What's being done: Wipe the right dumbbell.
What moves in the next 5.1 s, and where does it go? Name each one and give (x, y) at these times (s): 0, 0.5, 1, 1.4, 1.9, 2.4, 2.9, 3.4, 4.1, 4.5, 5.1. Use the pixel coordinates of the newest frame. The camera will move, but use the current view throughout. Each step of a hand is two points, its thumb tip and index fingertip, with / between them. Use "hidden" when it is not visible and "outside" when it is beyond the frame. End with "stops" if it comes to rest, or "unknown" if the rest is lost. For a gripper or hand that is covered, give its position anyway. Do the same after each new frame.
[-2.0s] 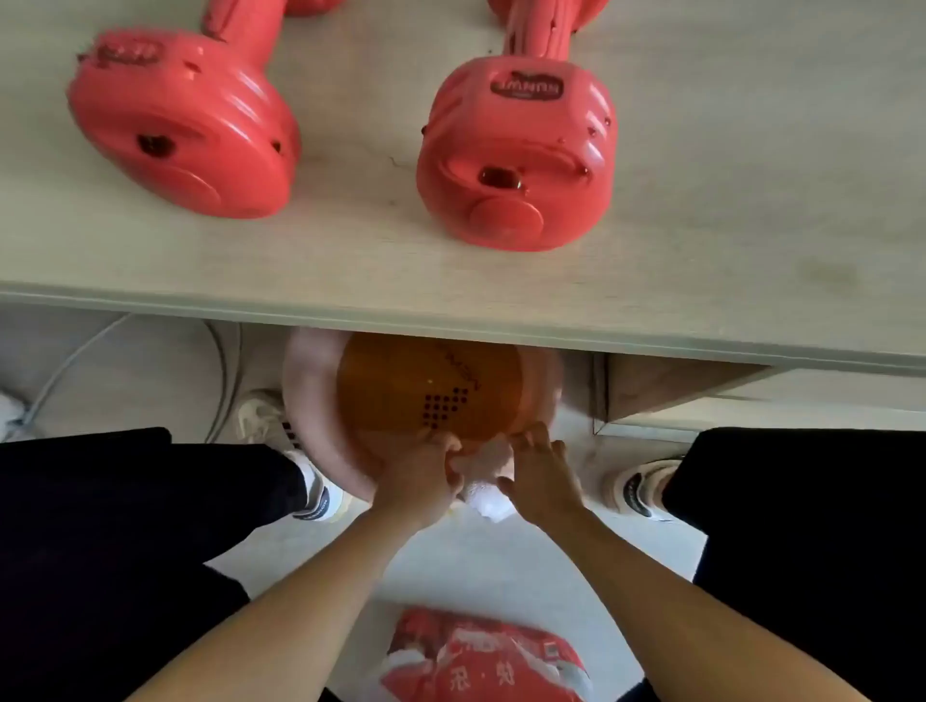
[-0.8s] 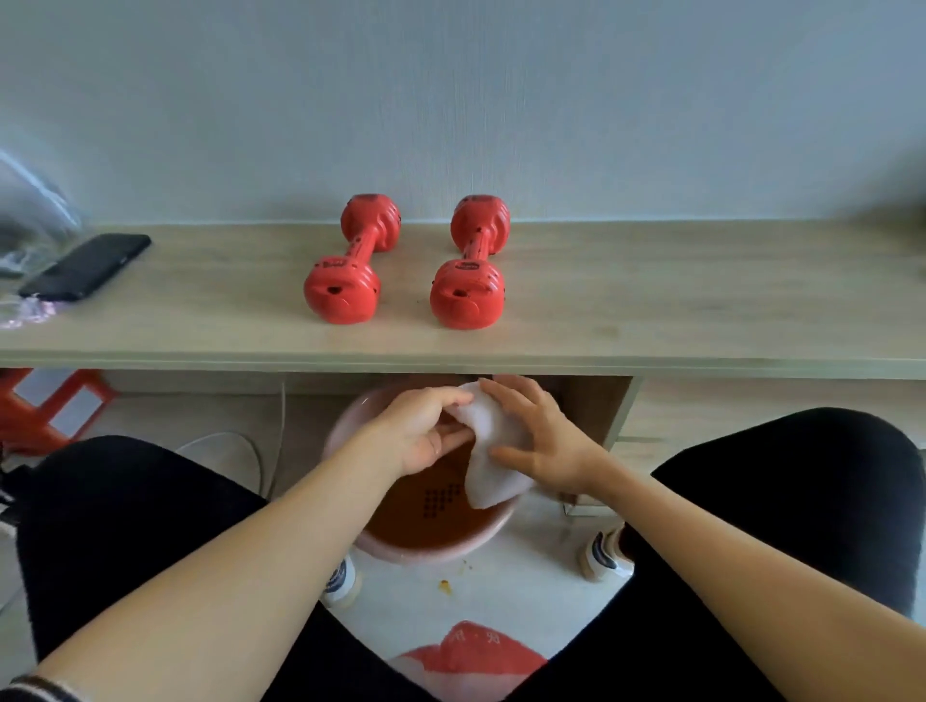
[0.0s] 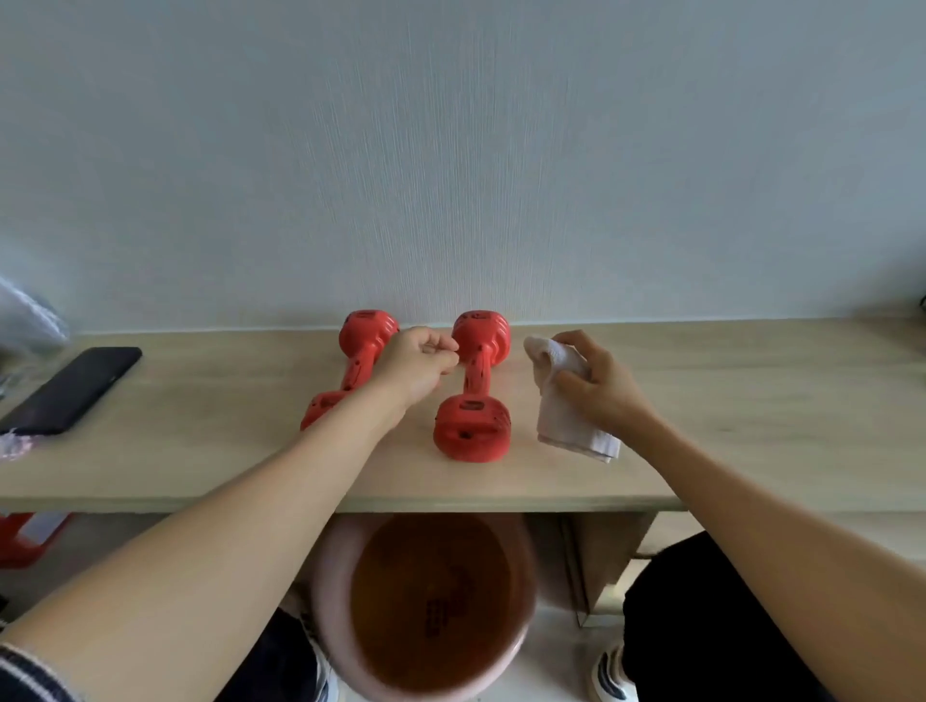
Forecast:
white towel: (569, 404) (540, 354) (496, 361) (490, 360) (494, 365) (494, 371) (497, 356) (478, 365) (489, 356) (490, 356) (502, 354)
left hand: (454, 356)/(457, 347) (466, 364)/(463, 354) (473, 451)/(486, 394) (468, 449)/(485, 393) (467, 446)/(484, 394) (464, 445)/(484, 393) (472, 444)/(467, 391) stops
right hand: (557, 371)/(544, 345) (532, 339)/(518, 310) (502, 352)/(471, 329) (492, 347)/(462, 334) (504, 358)/(464, 342) (497, 364)/(462, 347) (498, 355)/(465, 335) (486, 359)/(451, 362) (490, 360)/(461, 357) (492, 364)/(462, 348) (509, 356)/(469, 344)

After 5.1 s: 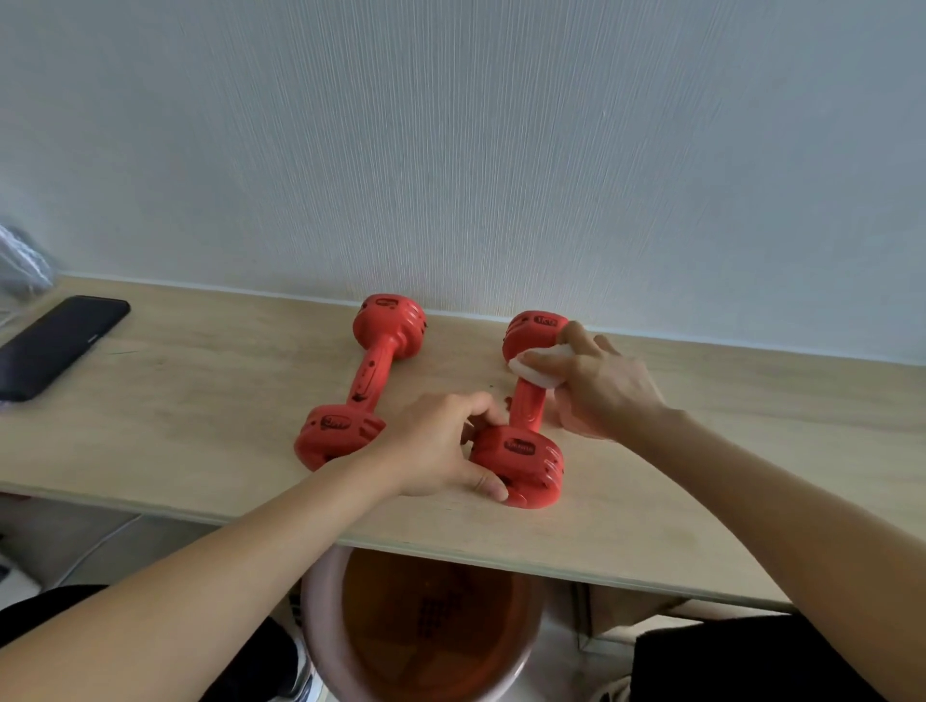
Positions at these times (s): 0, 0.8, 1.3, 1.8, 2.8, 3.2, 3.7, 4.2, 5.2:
white towel: (550, 375) (576, 420) (561, 418) (570, 429) (560, 393) (558, 452) (520, 412) (529, 374) (568, 455)
red dumbbell: (528, 404) (555, 402) (546, 405) (538, 401) (537, 405) (515, 400) (504, 409) (514, 407) (526, 403)
left hand: (512, 502)/(510, 433) (571, 525)/(560, 435) (546, 524)/(548, 435) (544, 526)/(527, 443) (541, 511)/(536, 415) (508, 513)/(505, 433) (497, 521)/(482, 449) (511, 517)/(495, 441) (523, 529)/(527, 439)
right hand: (557, 379)/(511, 357) (581, 419)/(528, 400) (571, 416)/(520, 391) (557, 432)/(514, 414) (553, 380)/(508, 351) (533, 425)/(494, 414) (521, 423)/(480, 390) (543, 382)/(494, 350) (552, 449)/(514, 408)

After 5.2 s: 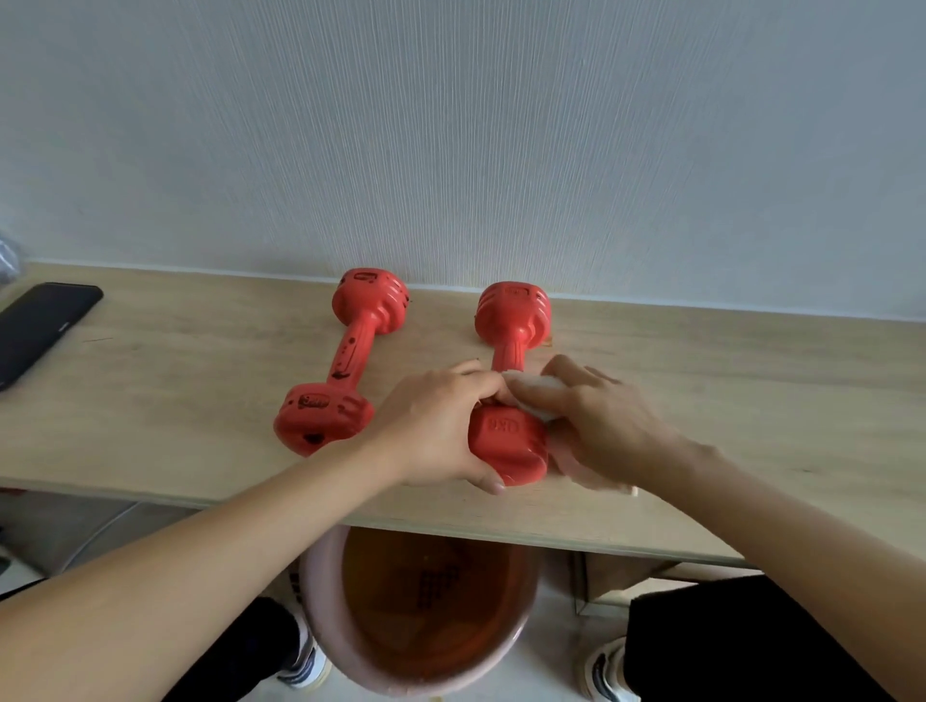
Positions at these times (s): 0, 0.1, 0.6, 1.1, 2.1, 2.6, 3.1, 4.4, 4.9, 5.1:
white towel: (554, 424) (557, 424) (561, 439) (561, 435) (629, 405) (642, 344) (604, 255) (602, 241) (606, 299) (617, 307)
red dumbbell: (509, 373) (514, 376) (519, 377) (516, 383) (509, 381) (522, 349) (532, 349) stops
left hand: (509, 500)/(512, 410) (511, 501)/(515, 411) (510, 500)/(514, 414) (509, 500)/(515, 414) (541, 357)/(535, 363) (566, 311)/(572, 302) (566, 298)/(568, 291) (571, 314)/(562, 289) stops
right hand: (538, 419)/(498, 379) (545, 421)/(501, 381) (541, 430)/(514, 360) (546, 404)/(512, 349) (615, 369)/(581, 318) (630, 302)/(631, 237) (613, 264)/(603, 204) (598, 254)/(580, 214) (597, 260)/(594, 197) (617, 226)/(615, 185)

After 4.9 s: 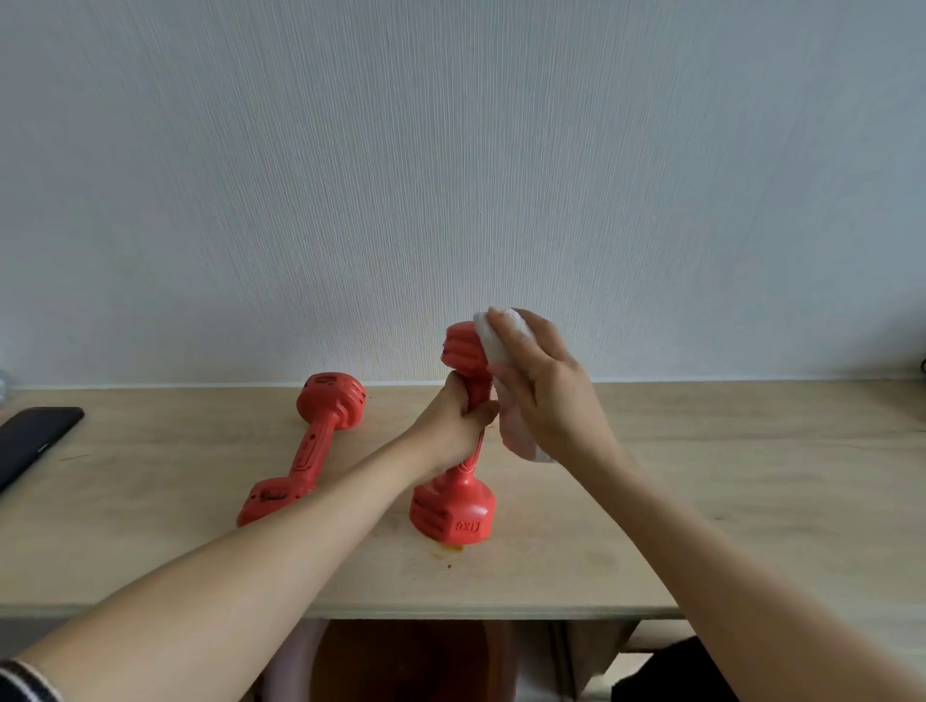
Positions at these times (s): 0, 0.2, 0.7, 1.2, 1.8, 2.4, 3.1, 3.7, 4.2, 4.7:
white towel: (509, 385) (523, 391) (514, 390) (516, 365) (531, 420) (537, 434) (520, 423) (524, 426) (532, 432) (537, 431)
left hand: (494, 398)/(485, 384) (495, 401)/(486, 379) (498, 406)/(490, 385) (498, 407)/(492, 374) (488, 414)/(487, 391) (485, 425)/(488, 408) (493, 410)/(486, 399) (491, 408)/(483, 388) (493, 411)/(482, 400) (495, 413)/(485, 402)
right hand: (498, 356)/(490, 311) (511, 330)/(508, 300) (507, 333)/(508, 298) (516, 389)/(504, 343) (525, 370)/(515, 340) (541, 366)/(528, 361) (516, 359)/(505, 349) (514, 374)/(507, 360) (526, 371)/(532, 361) (528, 360)/(533, 354)

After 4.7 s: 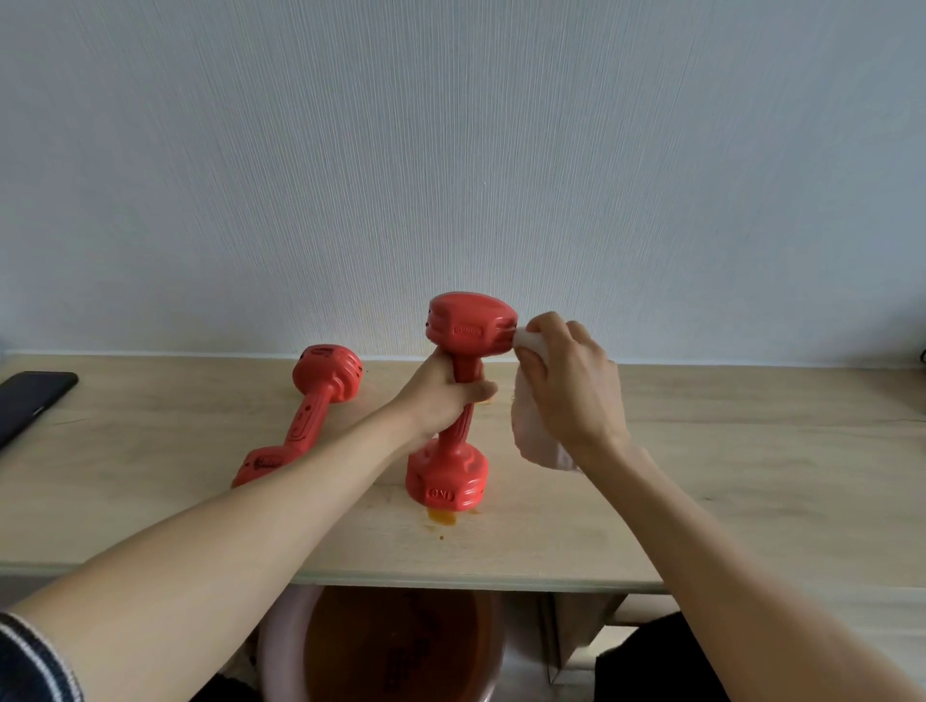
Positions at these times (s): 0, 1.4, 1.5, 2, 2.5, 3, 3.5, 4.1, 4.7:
white towel: (532, 407) (542, 419) (537, 421) (526, 409) (516, 400) (504, 401) stops
red dumbbell: (460, 402) (462, 402) (460, 399) (449, 398) (443, 396) stops
left hand: (491, 388)/(482, 377) (496, 399)/(489, 376) (489, 390)/(477, 365) (476, 378)/(469, 372) (469, 372)/(464, 350) (468, 376)/(463, 351) (463, 387)/(461, 367) (467, 400)/(467, 375) (459, 404)/(462, 385)
right hand: (527, 336)/(532, 329) (549, 356)/(543, 336) (544, 356)/(540, 335) (530, 333)/(535, 334) (516, 319)/(525, 320) (507, 321)/(521, 325) (506, 329)/(517, 328) (499, 328)/(509, 320) (507, 333)/(510, 322)

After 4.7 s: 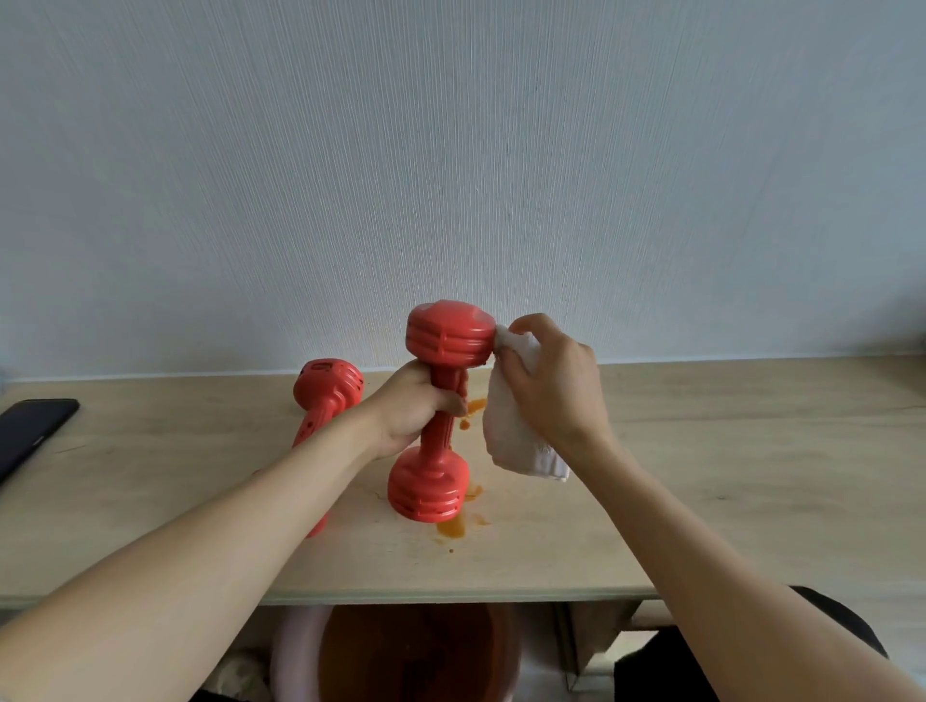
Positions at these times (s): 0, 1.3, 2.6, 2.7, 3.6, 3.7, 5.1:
white towel: (512, 410) (514, 368) (488, 362) (495, 372) (518, 381) (511, 381) (514, 404)
red dumbbell: (440, 411) (450, 427) (452, 429) stops
left hand: (462, 414)/(465, 395) (480, 389)/(478, 396) (481, 397)/(485, 394) (483, 404)/(486, 394) (490, 405)/(504, 388) (487, 401)/(499, 392) (484, 407)/(489, 394)
right hand: (507, 340)/(510, 329) (510, 370)/(496, 359) (477, 331)/(470, 304) (484, 328)/(476, 307) (530, 323)/(523, 304) (510, 329)/(508, 306) (519, 337)/(509, 329)

